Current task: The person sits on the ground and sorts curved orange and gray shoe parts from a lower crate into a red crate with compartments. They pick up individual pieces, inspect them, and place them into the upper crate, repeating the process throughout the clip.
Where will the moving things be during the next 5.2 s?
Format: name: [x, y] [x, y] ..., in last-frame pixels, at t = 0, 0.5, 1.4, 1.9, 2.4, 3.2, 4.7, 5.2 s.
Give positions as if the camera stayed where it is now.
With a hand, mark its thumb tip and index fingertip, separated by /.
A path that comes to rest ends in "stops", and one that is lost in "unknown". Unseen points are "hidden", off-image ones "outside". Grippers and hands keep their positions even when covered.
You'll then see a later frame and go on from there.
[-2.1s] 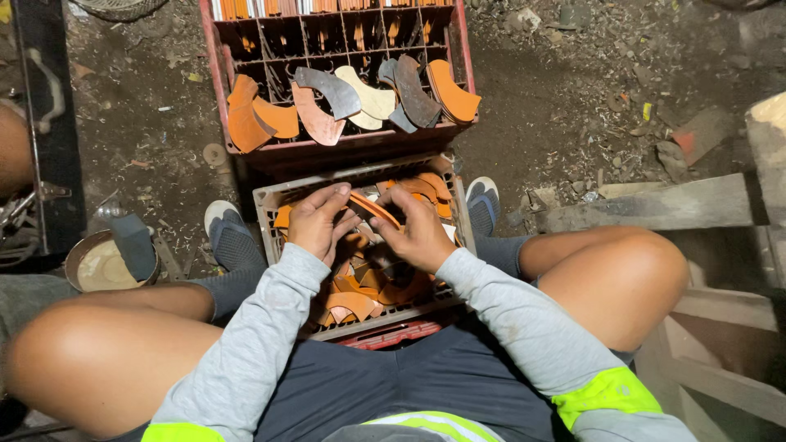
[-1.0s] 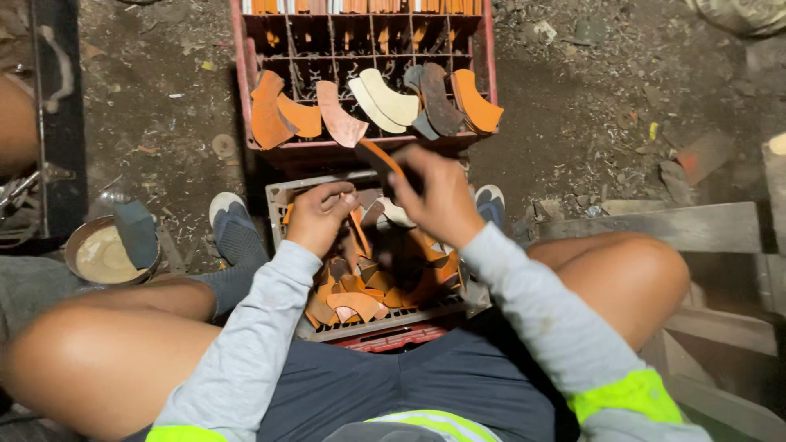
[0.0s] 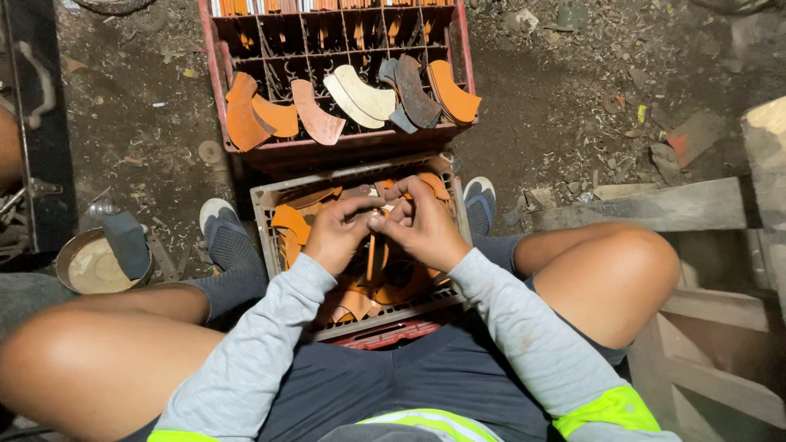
stack of curved orange shoe parts: [372, 252] [356, 222] [344, 151] [286, 173] [297, 176] [249, 166] [292, 186] [300, 191]
curved pink shoe part: [313, 117] [313, 117] [313, 117] [305, 106] [308, 166] hidden hidden hidden
left hand: [375, 214]/[379, 201] [341, 199]/[354, 186] [305, 163]/[310, 148] [267, 154]/[268, 133] [282, 160]/[285, 139] [219, 147]/[214, 121] [279, 165]/[280, 138] [295, 173]/[294, 147]
right hand: [378, 221]/[389, 200] [357, 259]/[364, 229] [353, 186]/[359, 158] [315, 141]/[323, 122] [320, 199]/[315, 167] [351, 303]/[349, 288] [392, 244]/[389, 232] [406, 239]/[401, 204]

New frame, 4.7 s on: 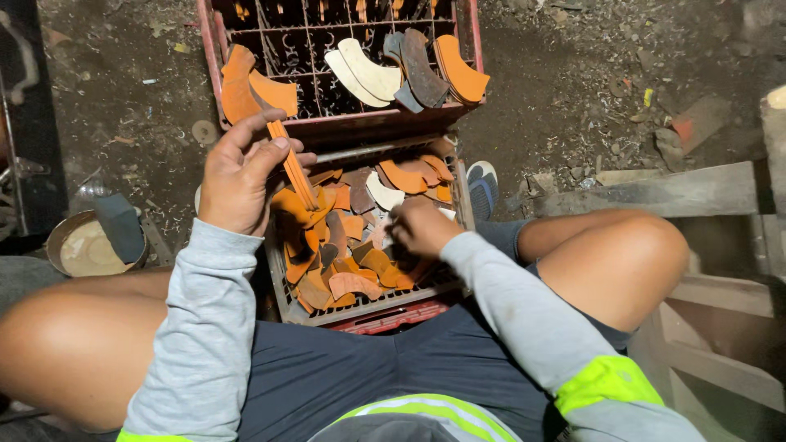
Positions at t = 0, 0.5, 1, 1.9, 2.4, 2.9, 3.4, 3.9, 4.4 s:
stack of curved orange shoe parts: [293, 167] [302, 172] [324, 194] [170, 172] [215, 175] [246, 180] [273, 177] [325, 178] [324, 64]
curved dark gray shoe part: hidden hidden hidden hidden hidden [353, 200] [339, 230] [332, 187] hidden
left hand: [280, 144]/[281, 116] [297, 153]/[296, 125] [328, 177]/[331, 152] [143, 150]/[136, 109] [193, 155]/[188, 119] [235, 162]/[231, 128] [263, 160]/[263, 131] [311, 163]/[310, 132] [273, 162]/[272, 153]
right hand: [393, 230]/[390, 219] [408, 226]/[404, 189] [411, 254]/[403, 236] [398, 211]/[399, 178] [318, 275]/[300, 244] [376, 239]/[358, 202] [360, 210]/[360, 186] [327, 215]/[351, 195] [333, 91]/[323, 65]

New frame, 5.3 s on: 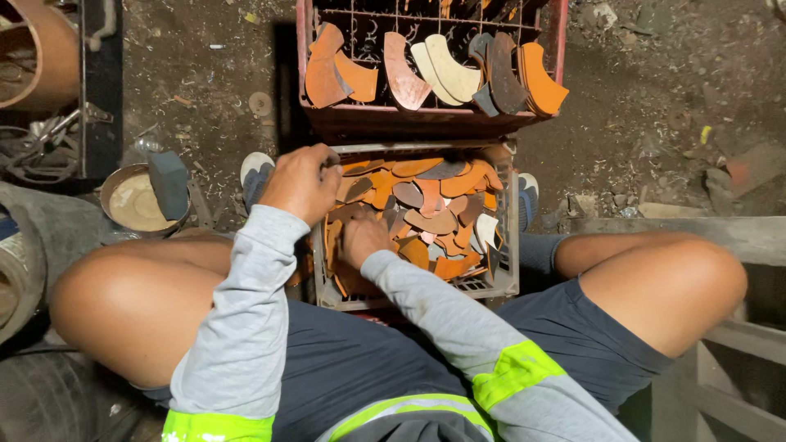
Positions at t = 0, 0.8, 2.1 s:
curved orange shoe part: [416, 252] [444, 225] [417, 200]
left hand: [335, 170]/[329, 163] [357, 250]/[346, 229] [398, 179]/[406, 170]
right hand: [345, 246]/[353, 236] [465, 215]/[456, 205] [427, 237]/[436, 219]

